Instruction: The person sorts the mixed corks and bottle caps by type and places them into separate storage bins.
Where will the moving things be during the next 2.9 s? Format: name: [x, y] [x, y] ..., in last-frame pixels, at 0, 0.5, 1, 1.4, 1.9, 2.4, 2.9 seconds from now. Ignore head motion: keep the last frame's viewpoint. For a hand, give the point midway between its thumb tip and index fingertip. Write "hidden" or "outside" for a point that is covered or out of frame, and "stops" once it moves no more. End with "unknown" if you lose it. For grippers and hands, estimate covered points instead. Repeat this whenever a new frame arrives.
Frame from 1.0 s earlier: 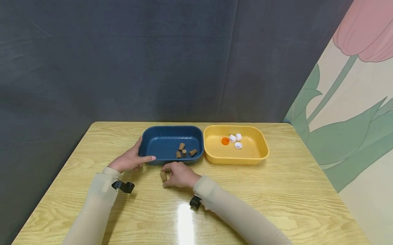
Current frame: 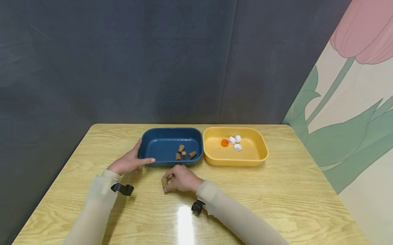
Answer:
brown cork: [165, 182] [165, 182] [172, 165] [179, 150] [183, 140] stops
right hand: [167, 185] [168, 185] [174, 169] [180, 155] [186, 145] [186, 146] [186, 148]

